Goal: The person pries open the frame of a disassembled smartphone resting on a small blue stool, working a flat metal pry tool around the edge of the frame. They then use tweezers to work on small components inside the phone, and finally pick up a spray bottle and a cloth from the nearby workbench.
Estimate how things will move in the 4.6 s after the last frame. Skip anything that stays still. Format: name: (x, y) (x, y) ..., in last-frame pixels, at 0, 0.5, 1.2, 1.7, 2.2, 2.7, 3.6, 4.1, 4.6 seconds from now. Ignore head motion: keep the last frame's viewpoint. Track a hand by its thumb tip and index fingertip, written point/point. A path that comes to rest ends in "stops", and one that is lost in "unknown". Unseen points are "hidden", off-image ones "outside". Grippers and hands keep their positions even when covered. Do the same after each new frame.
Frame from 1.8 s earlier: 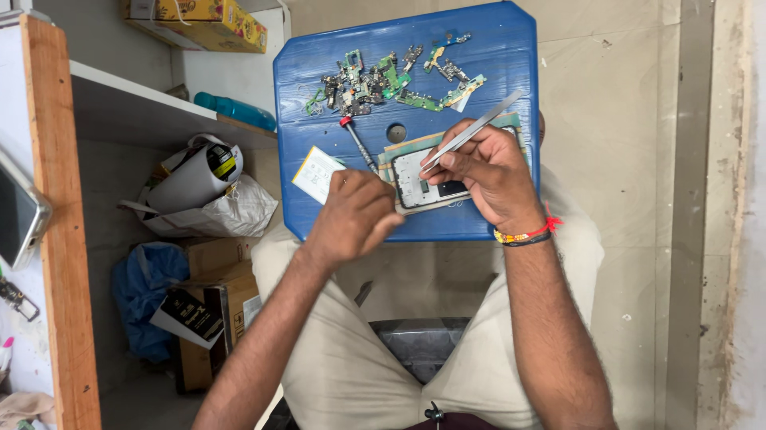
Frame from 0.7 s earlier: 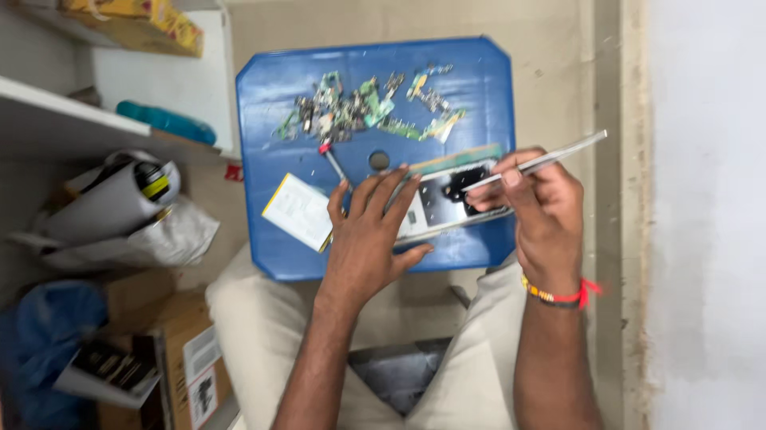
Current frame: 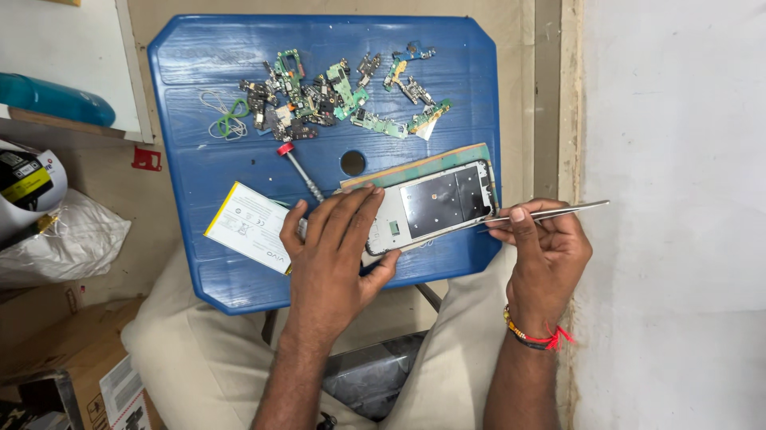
metal tweezers: (547, 213) (548, 212) (549, 220) (555, 222) (519, 229) (479, 237) (489, 249) (499, 243) (441, 253)
left hand: (397, 254)/(377, 193) (398, 252)/(377, 191) (397, 257)/(382, 192) (395, 260)/(381, 192) (394, 262)/(376, 199) (389, 266)/(369, 202) (389, 273)/(370, 205) (389, 288)/(368, 206) (371, 280)/(368, 199)
right hand: (517, 206)/(520, 207) (518, 206)/(518, 207) (517, 210)/(518, 212) (519, 211)/(519, 214) (491, 221)/(488, 222) (459, 232)/(457, 232) (464, 238)/(465, 239) (476, 231)/(477, 235) (413, 249)/(417, 248)

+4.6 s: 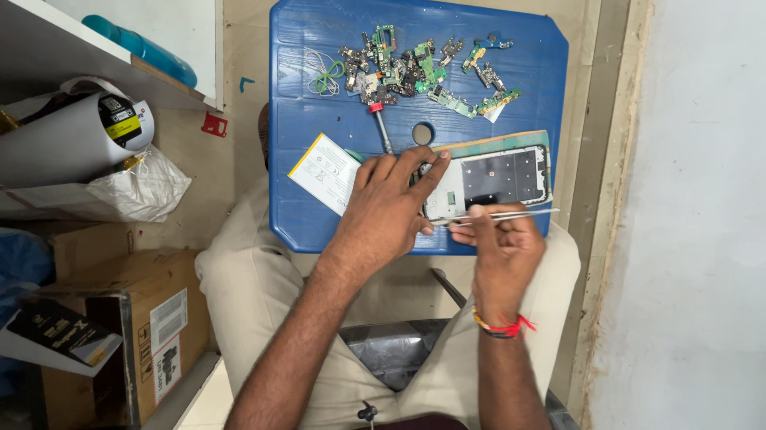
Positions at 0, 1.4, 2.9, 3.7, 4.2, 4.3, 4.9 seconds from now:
metal tweezers: (500, 215) (511, 203) (517, 203) (513, 207) (584, 202) (608, 200) (585, 207)
disassembled smartphone frame: (485, 184) (478, 163) (479, 171) stops
left hand: (432, 232)/(445, 154) (422, 213)/(439, 144) (426, 224)/(437, 151) (427, 226)/(436, 153) (428, 224)/(438, 152) stops
right hand: (475, 208)/(478, 209) (486, 195)/(490, 196) (484, 197)/(486, 202) (489, 198)/(489, 204) (567, 191)/(568, 194) (584, 191)/(592, 191) (557, 191)/(568, 192)

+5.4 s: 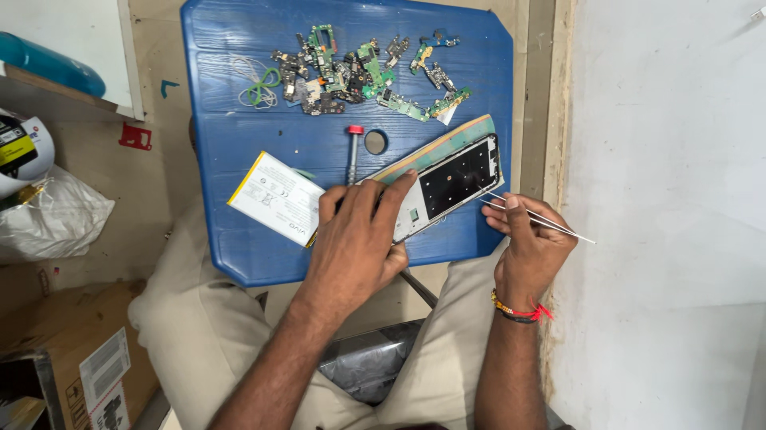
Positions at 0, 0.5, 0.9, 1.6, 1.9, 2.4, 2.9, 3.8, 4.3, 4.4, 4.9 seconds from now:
metal tweezers: (537, 219) (526, 236) (518, 236) (510, 239) (513, 236) (509, 237) (500, 237) (492, 241) (473, 253) (477, 250) (467, 254)
right hand: (515, 196)/(510, 195) (504, 211)/(499, 209) (501, 215)/(493, 213) (492, 216)/(483, 214) (491, 214)/(482, 212) (491, 214)/(483, 211) (482, 218)/(473, 216) (472, 220)/(463, 220) (450, 232)/(443, 229) (456, 231)/(447, 228) (444, 234)/(437, 232)

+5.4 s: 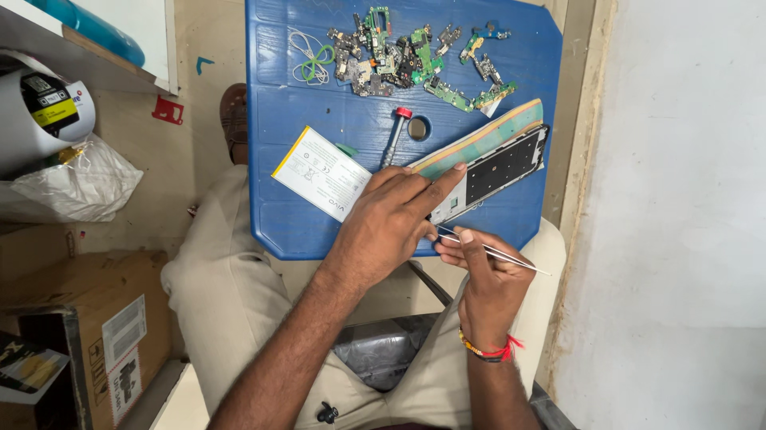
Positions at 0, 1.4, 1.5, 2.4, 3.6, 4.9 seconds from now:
metal tweezers: (492, 251) (501, 251) (496, 253) (530, 267) (582, 229) (618, 223)
disassembled smartphone frame: (487, 174) (492, 172) (493, 173) (505, 180) (493, 184) (491, 186)
left hand: (436, 235)/(461, 162) (424, 210)/(464, 162) (425, 211)/(465, 163) (465, 256)/(483, 240) (448, 237)/(460, 159) (562, 205)/(573, 193)
right hand: (471, 230)/(465, 226) (472, 238)/(467, 229) (462, 241)/(457, 234) (500, 260)/(493, 248) (557, 212)/(569, 196) (607, 217)/(597, 203)

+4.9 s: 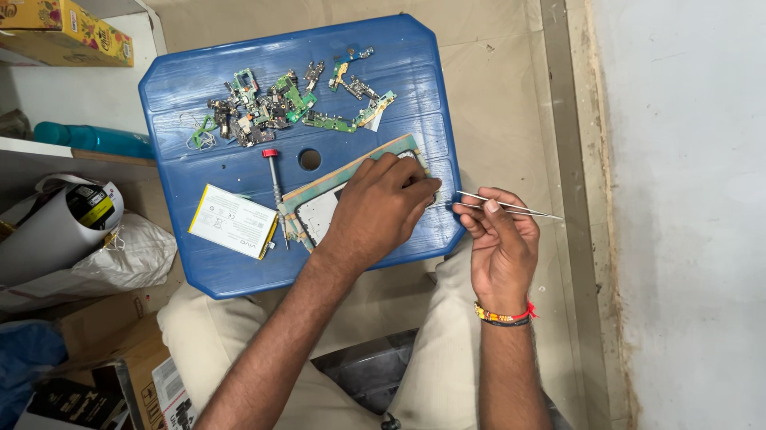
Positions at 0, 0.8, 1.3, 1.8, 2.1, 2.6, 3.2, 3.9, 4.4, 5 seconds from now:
metal tweezers: (509, 207) (509, 206) (511, 206) (510, 207) (509, 207) (511, 206) (504, 214) outside outside outside
left hand: (427, 203)/(435, 189) (408, 203)/(419, 193) (414, 205)/(417, 197) (412, 200)/(414, 190) (406, 203)/(412, 194) (423, 203)/(422, 197) (437, 358)/(440, 345) outside outside outside
right hand: (493, 203)/(484, 190) (494, 203)/(485, 190) (493, 204)/(486, 191) (494, 203)/(485, 191) (494, 202)/(485, 190) (495, 203)/(486, 191) (488, 208)/(481, 194) outside outside outside

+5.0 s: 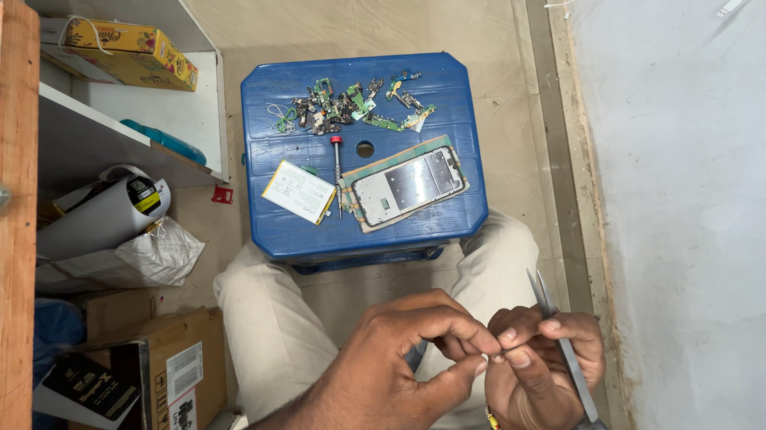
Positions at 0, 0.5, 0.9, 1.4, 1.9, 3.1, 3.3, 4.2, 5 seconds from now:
metal tweezers: (563, 344) (554, 344) (477, 255) (404, 229) (413, 182) (398, 194) stops
clear spray bottle: hidden hidden outside outside outside outside outside (292, 322) (307, 351)
left hand: (478, 371)/(488, 351) (483, 364)/(478, 348) (376, 308)/(373, 302) (264, 328)/(272, 327) (232, 330)/(235, 327) (181, 348)/(188, 348) (161, 351)/(170, 351) (198, 348)/(192, 348) (236, 304)/(238, 300)
right hand: (520, 351)/(548, 332) (513, 348)/(536, 334) (439, 268)/(453, 228) (393, 252)/(386, 213) (406, 194)/(411, 182) (229, 286)/(219, 267) outside (256, 312)/(271, 259) (257, 370)/(259, 293)

